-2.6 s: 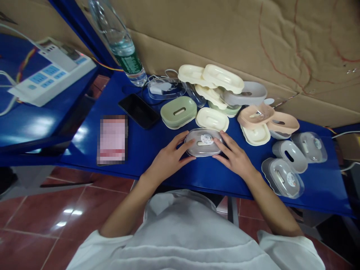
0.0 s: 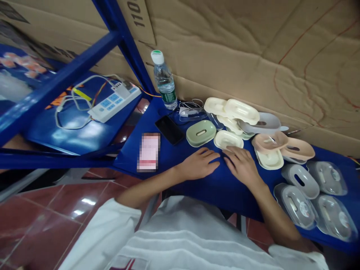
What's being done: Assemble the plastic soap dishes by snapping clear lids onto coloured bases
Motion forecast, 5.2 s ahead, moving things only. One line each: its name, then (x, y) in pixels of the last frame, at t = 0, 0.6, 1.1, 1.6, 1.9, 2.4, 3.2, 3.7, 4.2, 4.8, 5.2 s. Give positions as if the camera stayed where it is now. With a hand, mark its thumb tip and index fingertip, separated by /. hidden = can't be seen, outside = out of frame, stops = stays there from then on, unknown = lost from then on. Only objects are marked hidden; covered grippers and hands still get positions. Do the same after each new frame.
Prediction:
green slotted soap tray: (201, 133) (204, 137) (207, 139) (214, 137) (229, 141) (229, 146) (233, 159) (230, 181) (219, 176) (218, 171) (219, 170)
cream soap dish base: (229, 140) (231, 145) (206, 165) (209, 170) (209, 170) (209, 170) (200, 167) (199, 156) (194, 150) stops
cream soap dish base: hidden hidden (235, 146) (235, 146) (232, 152) (229, 156) hidden hidden hidden hidden hidden
clear lid with round sticker: hidden hidden hidden hidden hidden hidden hidden hidden (247, 136) (235, 169) (221, 163)
left hand: (215, 168)/(217, 168) (203, 143)/(203, 139) (202, 150)/(207, 146) (208, 150)/(214, 144) (220, 153)/(227, 150) (220, 157)/(226, 156) (196, 176)/(202, 167) (199, 172)/(205, 165) (208, 186)/(211, 181) (208, 187)/(212, 176) (208, 187)/(213, 175)
right hand: (226, 161)/(221, 154) (224, 156)/(222, 155) (210, 176)/(207, 174) (234, 163)/(227, 152) (236, 160)/(238, 148) (233, 162)/(227, 154) (237, 172)/(232, 164) (234, 197)/(231, 185) (239, 143)/(239, 140) (258, 174)/(246, 174) (234, 172)/(227, 166)

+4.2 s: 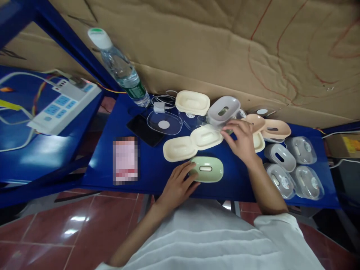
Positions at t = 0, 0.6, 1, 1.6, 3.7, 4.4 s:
green slotted soap tray: (206, 170) (207, 173) (208, 173) (204, 173) (322, 165) (322, 165)
cream soap dish base: (180, 149) (180, 149) (180, 149) (180, 149) (176, 147) (173, 155)
clear lid with round sticker: (226, 126) (228, 170) (211, 172) (206, 173) (324, 165) (324, 165)
grey slotted soap tray: (223, 110) (223, 110) (223, 110) (223, 110) (223, 110) (198, 147)
cream soap dish base: (206, 137) (206, 137) (206, 137) (206, 137) (206, 137) (197, 158)
left hand: (197, 181)/(199, 175) (197, 181)/(200, 170) (197, 182)/(200, 169) (198, 183)/(199, 175) (182, 162)/(185, 155) (186, 165)/(187, 154)
right hand: (221, 132)/(222, 129) (243, 159)/(233, 160) (220, 162)/(214, 157) (207, 189)/(201, 165) unknown

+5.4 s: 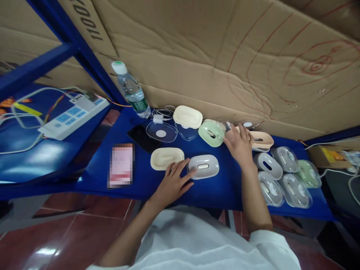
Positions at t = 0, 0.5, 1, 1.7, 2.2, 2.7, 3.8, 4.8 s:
clear lid with round sticker: (237, 132) (202, 165) (201, 164) (206, 163) (205, 165) (204, 162) (202, 165) (209, 161)
left hand: (191, 182)/(198, 172) (189, 176)/(188, 158) (189, 175)/(188, 157) (190, 177)/(191, 161) (189, 175)/(192, 160) (189, 177)/(192, 159) (185, 177)/(191, 165) (188, 182)/(195, 168)
right hand: (224, 140)/(230, 129) (212, 176)/(210, 159) (206, 177)/(201, 165) (204, 175)/(206, 158) (200, 181)/(204, 162) (201, 179)/(208, 160) (202, 183)/(203, 168) (204, 177)/(208, 161)

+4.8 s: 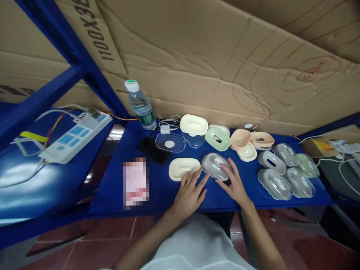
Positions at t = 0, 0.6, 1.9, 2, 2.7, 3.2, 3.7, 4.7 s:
cream soap dish base: (184, 169) (181, 167) (185, 164) (184, 166) (201, 169) (193, 168) hidden hidden
grey slotted soap tray: (216, 167) (265, 163) (285, 142) stops
clear lid with round sticker: (217, 164) (267, 161) (286, 140) stops
green slotted soap tray: (218, 138) (218, 138) (218, 138) (218, 138) (217, 158) (204, 164) stops
clear lid with round sticker: (170, 143) (170, 143) (170, 143) (170, 143) (170, 143) (170, 143) (170, 143) (207, 180)
left hand: (204, 187)/(210, 173) (196, 174)/(200, 170) (183, 180)/(186, 170) (183, 179)/(186, 172) (197, 180)/(200, 165) (196, 177)/(198, 167) (194, 173)/(194, 164) (192, 176)/(189, 176)
right hand: (217, 180)/(220, 164) (270, 171)/(283, 157) unknown

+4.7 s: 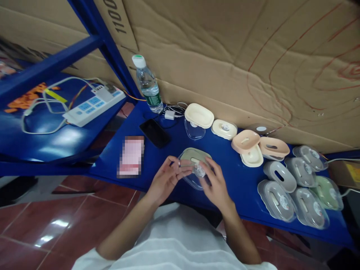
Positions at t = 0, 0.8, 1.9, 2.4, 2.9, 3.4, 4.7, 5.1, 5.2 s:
green slotted soap tray: (195, 158) (190, 159) (196, 160) (330, 173) (319, 163) stops
clear lid with round sticker: (194, 173) (190, 158) (198, 159) (334, 171) (321, 162) stops
cream soap dish base: (199, 115) (199, 115) (199, 115) (199, 115) (199, 115) (199, 115) (198, 163) (184, 153) (182, 155)
peach slotted soap tray: (245, 141) (245, 141) (245, 141) (245, 141) (245, 141) (245, 141) (247, 140) (216, 150) (215, 149)
left hand: (178, 164)/(177, 163) (185, 172)/(184, 156) (185, 170)/(183, 150) (185, 169)/(189, 159) (185, 167)/(188, 160) (186, 168)/(189, 162) (186, 173)/(193, 171) (176, 166)/(180, 161) (175, 168)/(179, 163)
right hand: (197, 179)/(199, 161) (194, 175)/(188, 157) (197, 175)/(196, 155) (316, 179)/(349, 171) (305, 158)/(328, 160) (242, 142)/(249, 126) (241, 150)/(245, 144) (217, 160)/(217, 155) (216, 161)/(215, 156)

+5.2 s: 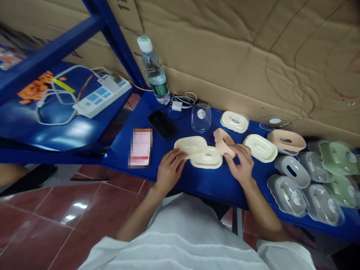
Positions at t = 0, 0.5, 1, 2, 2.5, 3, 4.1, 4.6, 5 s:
cream soap dish base: (190, 147) (192, 137) (192, 137) (192, 137) (192, 137) (192, 137) (192, 137) (196, 152) (214, 169)
cream soap dish base: (206, 158) (205, 158) (204, 170) hidden hidden hidden hidden hidden hidden
peach slotted soap tray: (224, 142) (224, 143) (206, 160) (204, 162) (203, 164) (213, 166) (228, 138) (211, 123) (211, 123)
clear lid with round sticker: (201, 117) (201, 117) (201, 117) (207, 134) (202, 163) (213, 166) (230, 137) (211, 121) (211, 121)
left hand: (184, 160)/(187, 156) (189, 159)/(197, 150) (196, 170)/(200, 157) (193, 172)/(193, 152) (194, 171)/(197, 152) (195, 170)/(202, 157) (195, 172)/(200, 163) (193, 162)/(197, 158) (206, 176)/(211, 175)
right hand: (226, 154)/(226, 148) (229, 158)/(226, 153) (212, 172)/(206, 166) (205, 151)/(205, 131) (203, 177)/(198, 164) (211, 180)/(209, 164) (221, 150)/(230, 136) (218, 134)/(223, 116) (253, 159)/(255, 149)

